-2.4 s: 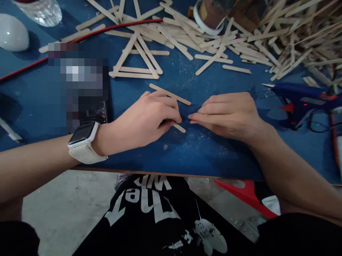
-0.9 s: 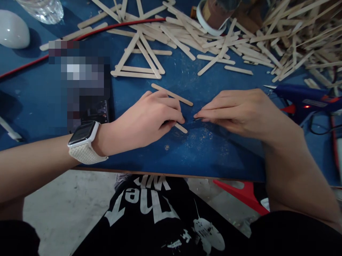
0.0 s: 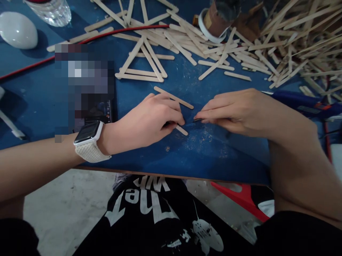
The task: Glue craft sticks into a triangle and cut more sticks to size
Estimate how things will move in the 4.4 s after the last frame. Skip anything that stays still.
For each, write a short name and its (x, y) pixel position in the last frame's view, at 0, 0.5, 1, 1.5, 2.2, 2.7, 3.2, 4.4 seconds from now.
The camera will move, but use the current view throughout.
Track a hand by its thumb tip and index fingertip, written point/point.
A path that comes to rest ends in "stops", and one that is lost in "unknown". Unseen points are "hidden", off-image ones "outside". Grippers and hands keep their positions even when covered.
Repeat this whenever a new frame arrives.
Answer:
right hand: (209, 114)/(193, 122) (205, 120)/(190, 125) (206, 117)/(188, 124) (196, 120)/(192, 125) (193, 121)/(195, 127) stops

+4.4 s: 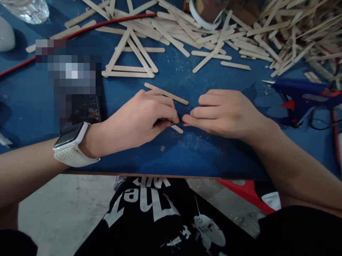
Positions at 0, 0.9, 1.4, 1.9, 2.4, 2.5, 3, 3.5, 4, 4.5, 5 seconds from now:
yellow and black utility knife: hidden hidden hidden hidden hidden hidden (221, 110) (247, 87) stops
wooden craft stick with a trimmed end: (174, 127) (174, 126) (174, 126) (173, 126) (174, 127) (174, 127) (174, 124) (168, 121) (168, 121) (171, 121) (175, 121)
left hand: (167, 117)/(176, 129) (168, 118)/(181, 128) (169, 118)/(179, 126) (168, 118)/(178, 126) (168, 116)/(176, 128) (168, 117)/(174, 129) (167, 117)/(177, 124) (158, 99)/(169, 107) (152, 99)/(162, 97) (162, 112)/(163, 121) (165, 113)/(166, 120)
right hand: (186, 120)/(190, 124) (191, 120)/(190, 122) (189, 119)/(190, 122) (190, 120)/(191, 123) (186, 118)/(197, 127) (183, 119)/(194, 127) (201, 110)/(199, 109) (195, 118)/(192, 112) (189, 119)/(183, 116) (183, 123)/(178, 126) (182, 119)/(182, 124)

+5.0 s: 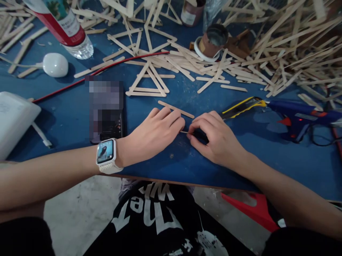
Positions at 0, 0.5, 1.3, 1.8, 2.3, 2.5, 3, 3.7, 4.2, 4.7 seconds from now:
wooden craft stick with a trimmed end: (183, 132) (187, 119) (188, 129) (186, 129) (186, 129) (186, 130) (185, 127) (184, 127) (188, 125) (190, 129)
left hand: (175, 125)/(174, 131) (181, 118)/(182, 124) (183, 129)/(184, 136) (184, 129)/(184, 136) (180, 127)/(182, 135) (179, 127)/(182, 135) (178, 125)/(181, 134) (178, 124)/(182, 133) (191, 123)/(188, 132) (202, 127)/(188, 135)
right hand: (189, 131)/(189, 135) (187, 120)/(184, 121) (188, 127)/(186, 134) (187, 127)/(188, 135) (188, 129)/(181, 132) (187, 128)/(179, 132) (186, 127)/(178, 132) (187, 126)/(180, 129) (196, 125)/(190, 133) (199, 129)/(195, 140)

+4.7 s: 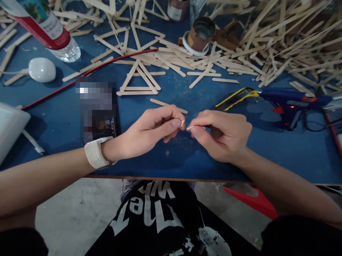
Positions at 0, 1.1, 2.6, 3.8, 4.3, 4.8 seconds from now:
yellow and black utility knife: (238, 98) (229, 104) (190, 131) (192, 134) (192, 134) (190, 128)
wooden craft stick with a trimmed end: (181, 124) (174, 122) (176, 120) (177, 121) (177, 120) (175, 116)
left hand: (192, 120)/(181, 130) (181, 124)/(169, 132) (192, 147)/(170, 137) (189, 139)/(172, 142) (188, 137)/(172, 140) (185, 127)/(172, 133)
right hand: (191, 124)/(188, 134) (220, 111)/(214, 99) (177, 137)/(174, 128) (175, 138)/(180, 136) (173, 136)/(176, 134) (172, 130)/(178, 133)

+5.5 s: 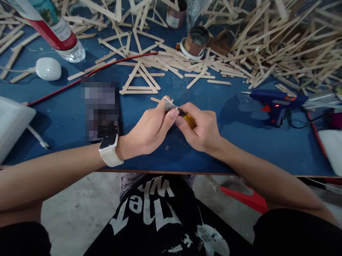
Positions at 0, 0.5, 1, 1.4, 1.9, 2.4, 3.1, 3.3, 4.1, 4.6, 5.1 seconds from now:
yellow and black utility knife: (186, 117) (187, 116) (188, 113) (188, 110) (188, 109) (189, 110) (191, 109) (190, 111) (218, 90) (203, 106) (224, 88)
wooden craft stick with a trimmed end: (168, 100) (169, 100) (169, 97) (166, 92) (165, 92) (167, 93) (168, 95) (171, 101) (180, 120) (178, 114) (193, 92)
wooden craft stick with rounded ends: (159, 101) (159, 101) (159, 101) (159, 101) (159, 101) (159, 101) (159, 101) (159, 101) (159, 101) (177, 109) (172, 108)
left hand: (184, 107)/(169, 119) (184, 105)/(169, 119) (184, 101)/(167, 115) (181, 96)/(165, 112) (183, 96)/(165, 111) (185, 96)/(164, 112) (186, 98)/(165, 114) (185, 97)/(166, 113) (171, 119)/(184, 113) (162, 110)/(172, 113) (165, 113)/(177, 104)
right hand: (169, 119)/(174, 120) (172, 116)/(178, 121) (171, 112)/(183, 119) (171, 111)/(180, 115) (173, 110)/(180, 114) (173, 108)/(183, 115) (177, 105)/(184, 114) (172, 108)/(184, 116) (211, 92)/(212, 85) (179, 110)/(185, 107) (204, 88)/(216, 96)

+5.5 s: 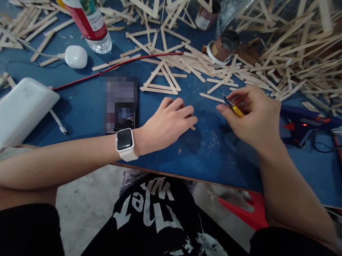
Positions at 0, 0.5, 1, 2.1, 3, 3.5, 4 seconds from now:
yellow and black utility knife: (235, 109) (259, 100) (251, 101) (232, 70) (245, 106) (249, 105) (215, 129)
wooden craft stick with a trimmed end: (212, 98) (212, 98) hidden hidden (226, 112) (228, 116) (228, 115)
wooden craft stick with rounded ends: (190, 125) (202, 100) (201, 116) (184, 135) (184, 133) (183, 126) (187, 130)
left hand: (184, 119)/(189, 124) (191, 102)/(205, 104) (186, 113)/(203, 120) (189, 142)/(194, 146) (188, 139)/(193, 145) (187, 133)/(190, 139) (181, 121)/(186, 129)
right hand: (214, 105)/(224, 102) (246, 94)/(232, 106) (247, 98)/(225, 105) (216, 77)/(218, 81) (227, 113)/(231, 114) (228, 113)/(230, 108) (216, 133)/(206, 131)

